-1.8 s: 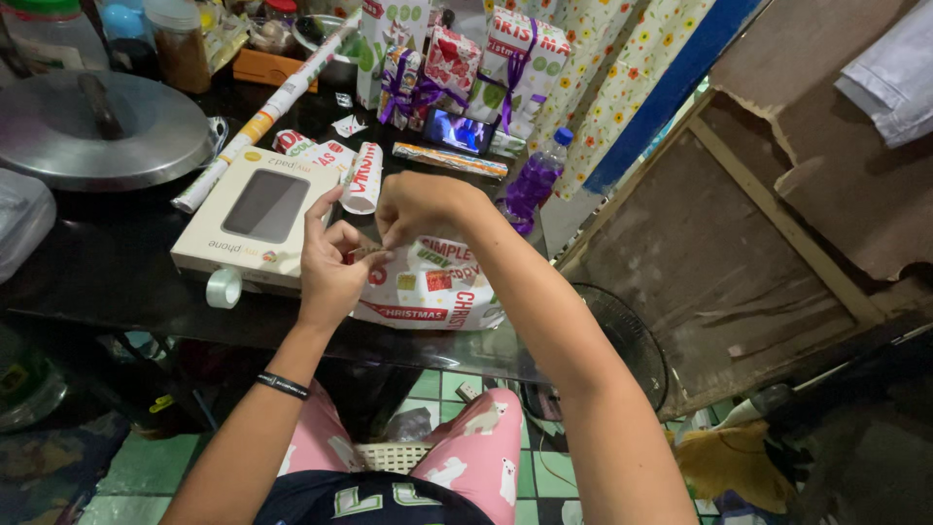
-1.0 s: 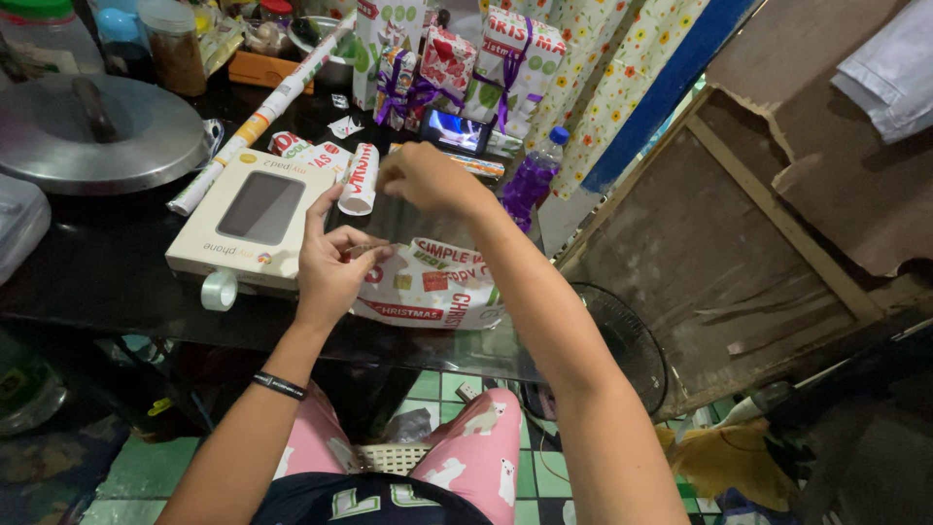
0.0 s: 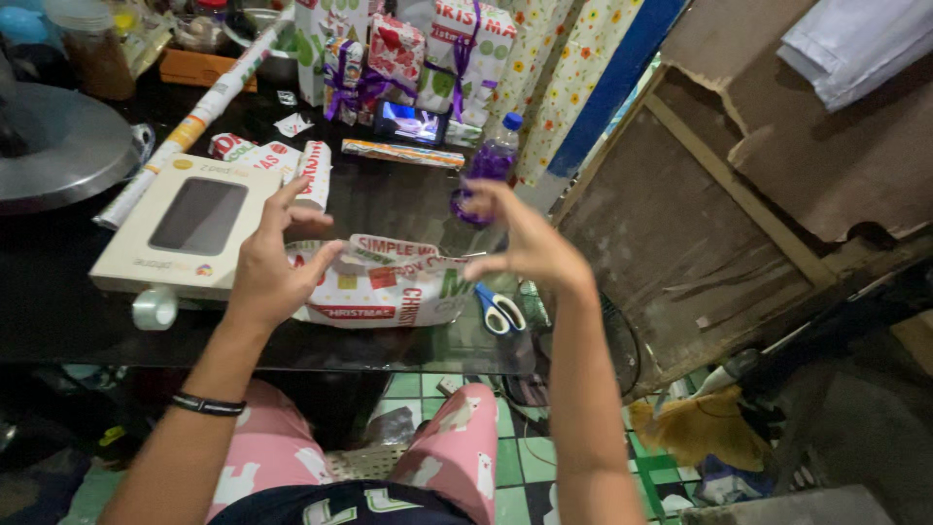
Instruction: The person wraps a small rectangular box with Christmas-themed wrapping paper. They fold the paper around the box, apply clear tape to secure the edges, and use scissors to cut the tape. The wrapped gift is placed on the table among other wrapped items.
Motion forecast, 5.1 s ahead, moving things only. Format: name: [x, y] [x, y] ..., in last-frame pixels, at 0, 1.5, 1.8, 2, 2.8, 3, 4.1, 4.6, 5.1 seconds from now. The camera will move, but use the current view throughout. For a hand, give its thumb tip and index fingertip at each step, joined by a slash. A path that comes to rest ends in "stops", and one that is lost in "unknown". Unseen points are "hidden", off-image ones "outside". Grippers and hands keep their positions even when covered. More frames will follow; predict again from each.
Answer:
left hand: [341, 245]/[304, 178] [419, 254]/[456, 200] [418, 253]/[454, 203] [422, 252]/[455, 197] [426, 253]/[451, 191] [427, 251]/[451, 194] [442, 260]/[441, 244] stops
right hand: [463, 268]/[467, 183] [477, 261]/[526, 217] [476, 264]/[527, 227] [478, 267]/[488, 257] [440, 259]/[441, 256] [439, 258]/[441, 254] [437, 295]/[442, 283] [432, 300]/[437, 289] [430, 301]/[435, 287]

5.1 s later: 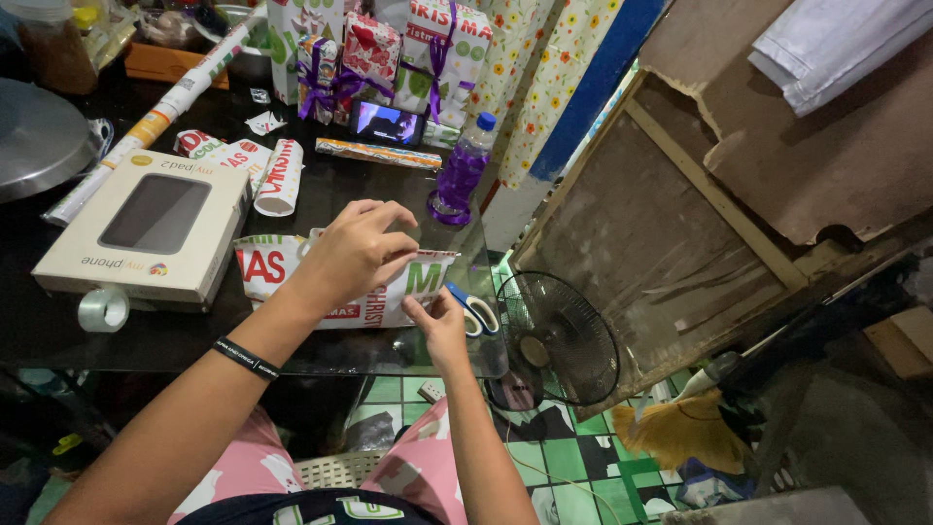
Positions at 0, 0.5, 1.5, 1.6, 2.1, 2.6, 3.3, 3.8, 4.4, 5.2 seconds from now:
gift wrapped in Christmas paper: [356, 298] [359, 300] [358, 271] [358, 276] [342, 305] [340, 303] [329, 304] stops
blue-handled scissors: [469, 306] [469, 306] [469, 306] [469, 306] [469, 306] [423, 247] [435, 263] [433, 273] [435, 306] [442, 285]
small white wrapping paper cutout: [265, 124] [265, 124] [265, 124] [265, 124] [265, 124] [265, 124] [265, 124] [265, 124] [276, 131] [330, 164]
left hand: [412, 262]/[410, 250] [412, 259]/[406, 261] [318, 307]/[287, 260] [318, 310]/[283, 254] [301, 306]/[257, 265] [292, 301]/[271, 259] [282, 210]/[269, 203] [282, 230]/[287, 218] [266, 140]/[263, 142] [312, 169]/[323, 143]
right hand: [406, 301]/[411, 287] [404, 302]/[410, 290] [416, 289]/[420, 282] [405, 304]/[419, 282] [409, 301]/[411, 293] [440, 303]/[445, 282] [440, 307]/[446, 293] [436, 312]/[441, 297] [435, 327]/[437, 315] [439, 286]/[444, 271]

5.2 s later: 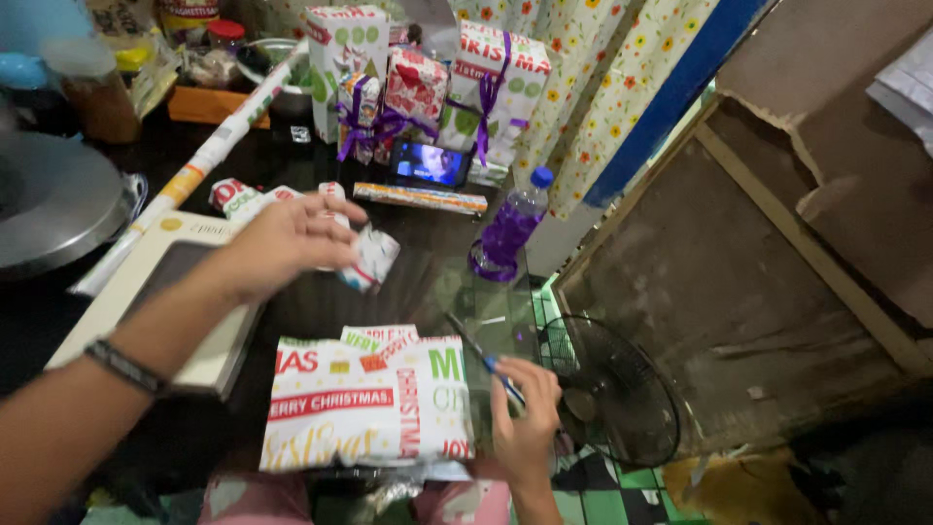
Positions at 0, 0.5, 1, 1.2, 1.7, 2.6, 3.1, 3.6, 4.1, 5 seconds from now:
blue-handled scissors: [493, 366] [505, 382] stops
roll of clear tape: [125, 419] [125, 419] [125, 419] [125, 419] [125, 419] [125, 419] [105, 422] [114, 414] [103, 400] [364, 433]
small white wrapping paper cutout: [369, 257] [420, 438] [408, 402] [405, 401] [407, 406] [417, 303] [406, 312] stops
left hand: [349, 256]/[361, 222] [384, 475]/[410, 453] [394, 422]/[399, 405] [396, 417]/[395, 375] [392, 411]/[384, 365] [84, 417]/[49, 401] [126, 408]/[56, 377] [122, 393]/[91, 376] [108, 387]/[114, 379] [370, 425]/[368, 376]
right hand: [492, 380]/[498, 365] [443, 453]/[460, 408] [426, 428]/[454, 383] [413, 438]/[438, 378] [426, 404]/[434, 380] [426, 291]/[428, 285] [470, 301]/[478, 277] [485, 381]/[483, 357] [281, 524]/[262, 495] [381, 442]/[387, 403]

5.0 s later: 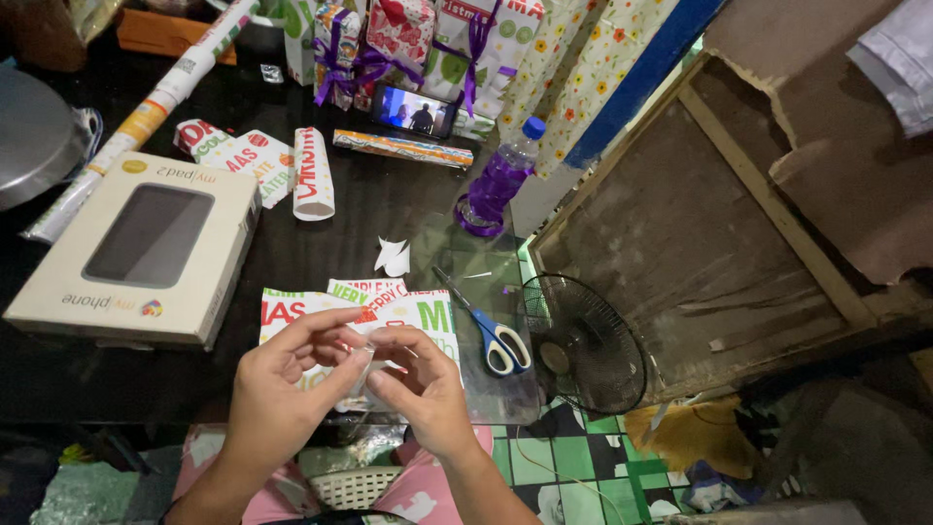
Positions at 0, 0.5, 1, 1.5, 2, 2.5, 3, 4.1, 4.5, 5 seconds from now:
blue-handled scissors: [488, 330] [488, 330] [488, 330] [485, 324] [500, 334] [459, 398] [451, 394] [448, 394] [482, 362] [489, 337]
roll of clear tape: [354, 372] [358, 388] [365, 391] [345, 399] [341, 397] [348, 402] [351, 403] [352, 404] [348, 391] [368, 424]
left hand: [362, 362]/[359, 314] [373, 365]/[375, 352] [373, 387]/[364, 384] [359, 359]/[363, 338] [361, 351]/[363, 333] [370, 358]/[373, 340] [372, 369]/[380, 345] [372, 374]/[379, 349] [364, 363]/[373, 328] [384, 375]/[407, 350]
right hand: [373, 380]/[377, 342] [374, 385]/[380, 356] [373, 386]/[378, 360] [499, 351]/[510, 332] [508, 362]/[515, 350] [490, 435]/[488, 409] [484, 424]/[481, 408] [485, 428]/[481, 408] [494, 381]/[498, 367] [510, 342]/[507, 328]

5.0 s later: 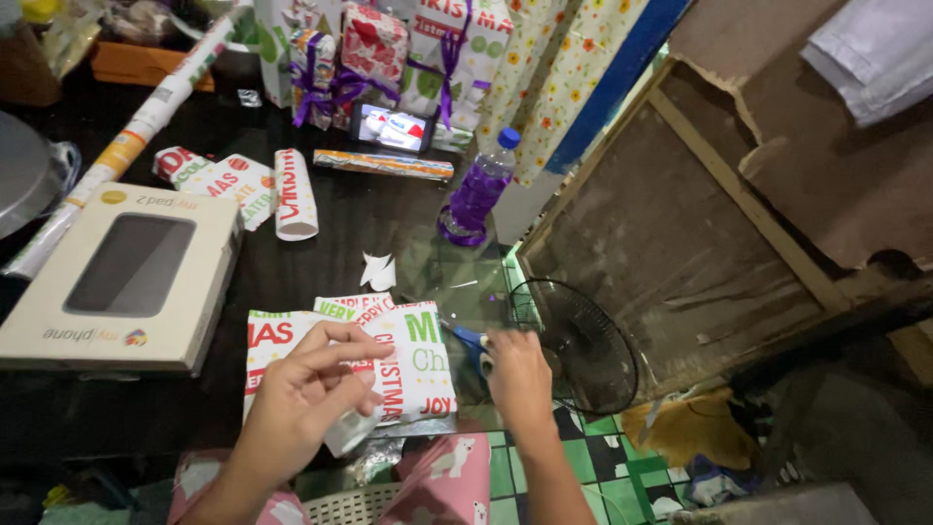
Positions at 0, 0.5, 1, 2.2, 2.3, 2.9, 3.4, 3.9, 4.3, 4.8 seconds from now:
roll of clear tape: [350, 430] [366, 431] hidden hidden hidden hidden hidden [300, 423] [295, 421] [310, 425]
small white wrapping paper cutout: [378, 271] [378, 271] [378, 271] [378, 271] [378, 271] [378, 271] [378, 271] [375, 267] [382, 250] [346, 339]
left hand: [364, 380]/[387, 355] [385, 386]/[403, 360] [382, 383]/[397, 353] [382, 380]/[383, 363] [382, 379]/[381, 366] [382, 379]/[378, 371] [354, 377]/[365, 364] [309, 365]/[329, 345] [298, 359]/[318, 334] [315, 367]/[331, 342]
right hand: [492, 345]/[488, 331] [417, 354]/[406, 365] [416, 358]/[410, 367] [400, 376]/[402, 376] [396, 380]/[400, 378] [400, 374]/[399, 368] [463, 304]/[461, 304] [377, 268]/[401, 251] [394, 255]/[394, 255] [359, 345]/[360, 322]

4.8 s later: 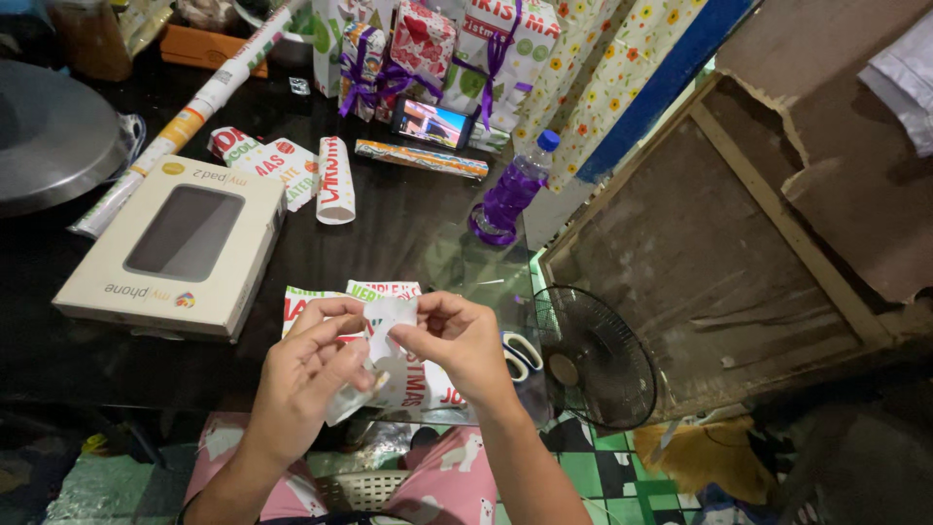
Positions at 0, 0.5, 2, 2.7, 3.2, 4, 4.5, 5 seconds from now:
gift wrapped in Christmas paper: [379, 357] [379, 357] [397, 354] [400, 353] [402, 349] [384, 349] [375, 353] [369, 341]
roll of clear tape: [348, 403] [359, 387] hidden hidden hidden hidden hidden hidden
small white wrapping paper cutout: [391, 322] [381, 326] [454, 324] [446, 325] [448, 325] [422, 386] [405, 400] [393, 387]
left hand: [358, 347]/[373, 325] [373, 341]/[372, 323] [479, 437]/[453, 371] [474, 444]/[454, 375] [475, 459]/[471, 394] [330, 400]/[316, 353] [370, 466]/[388, 420] [377, 434]/[376, 377]
right hand: [398, 331]/[400, 309] [391, 337]/[391, 317] [452, 328]/[453, 329] [449, 334]/[456, 321] [448, 332]/[449, 288] [439, 388]/[454, 367] [428, 389]/[426, 370] [417, 391]/[423, 368]

